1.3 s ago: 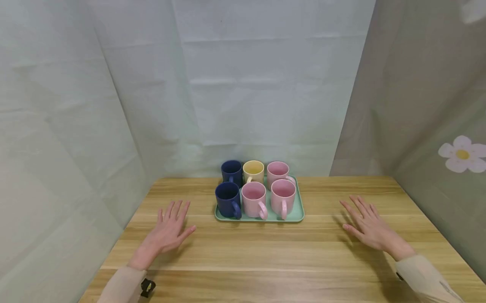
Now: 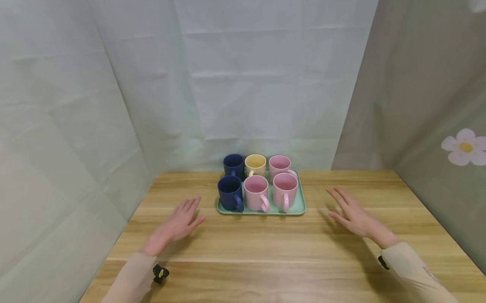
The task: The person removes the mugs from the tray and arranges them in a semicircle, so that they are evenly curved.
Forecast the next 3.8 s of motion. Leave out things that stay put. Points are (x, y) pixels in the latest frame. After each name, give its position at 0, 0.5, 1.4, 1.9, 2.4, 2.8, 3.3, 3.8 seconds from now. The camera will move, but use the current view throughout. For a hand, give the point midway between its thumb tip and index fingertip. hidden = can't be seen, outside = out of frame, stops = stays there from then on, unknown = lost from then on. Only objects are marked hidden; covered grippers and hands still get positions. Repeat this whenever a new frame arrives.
left hand: (193, 207) (201, 204) (208, 203) (210, 203) (210, 201) (210, 202) (213, 203) (214, 202)
right hand: (321, 201) (309, 200) (280, 203) (277, 202) (283, 202) (288, 202) (293, 204) (297, 207)

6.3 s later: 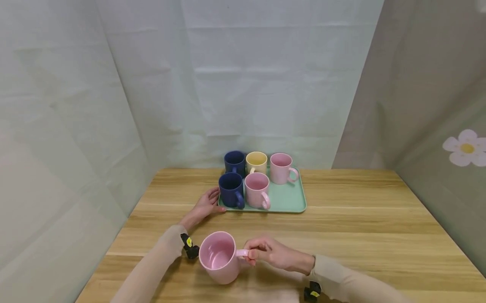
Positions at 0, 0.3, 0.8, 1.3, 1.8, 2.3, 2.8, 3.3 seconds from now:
pink mug: (220, 258) (214, 270) (205, 281) (204, 287) stops
right hand: (238, 260) (232, 270) (224, 282) (224, 286) (244, 231) (259, 202) (255, 202) (255, 203)

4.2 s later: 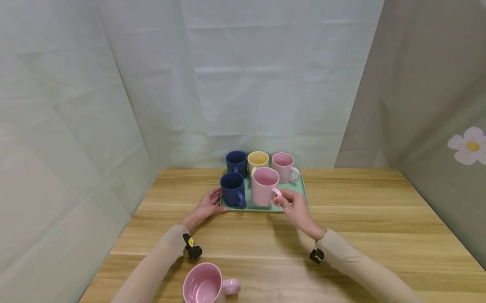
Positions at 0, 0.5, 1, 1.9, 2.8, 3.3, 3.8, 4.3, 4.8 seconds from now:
pink mug: (265, 187) (259, 188) (249, 198) (232, 225) (222, 242) stops
right hand: (266, 197) (265, 200) (258, 209) (243, 233) (234, 246) (232, 251) (232, 238) (237, 210) (234, 201)

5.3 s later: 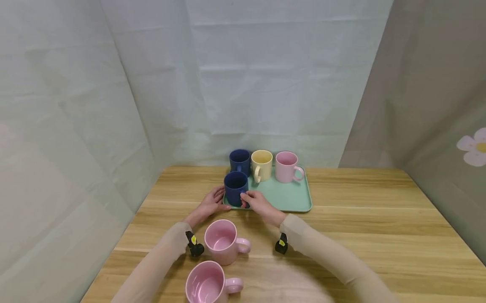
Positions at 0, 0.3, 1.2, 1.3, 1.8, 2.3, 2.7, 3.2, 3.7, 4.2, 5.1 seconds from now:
dark blue mug: (236, 189) (237, 189) (238, 193) (239, 195) (241, 207) (246, 216) (250, 221) stops
right hand: (233, 199) (234, 199) (243, 202) (245, 204) (250, 215) (255, 223) (260, 228) (260, 228) (271, 219) (279, 208) (290, 193)

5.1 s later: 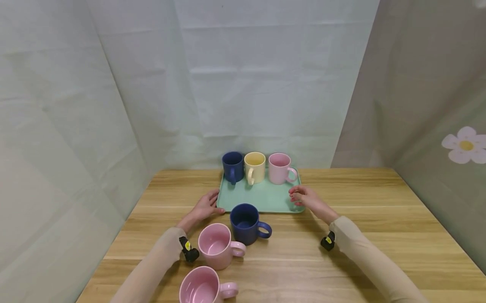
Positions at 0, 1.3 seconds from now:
right hand: (284, 194) (285, 174)

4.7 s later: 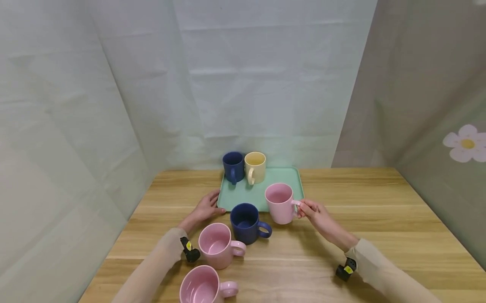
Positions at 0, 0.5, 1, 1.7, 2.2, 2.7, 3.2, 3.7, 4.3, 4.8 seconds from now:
pink mug: (279, 204) (282, 213) (281, 220) stops
right hand: (288, 208) (294, 220) (292, 226) (290, 230) (288, 233) (289, 233) (287, 226) (291, 221) (293, 209) (288, 199)

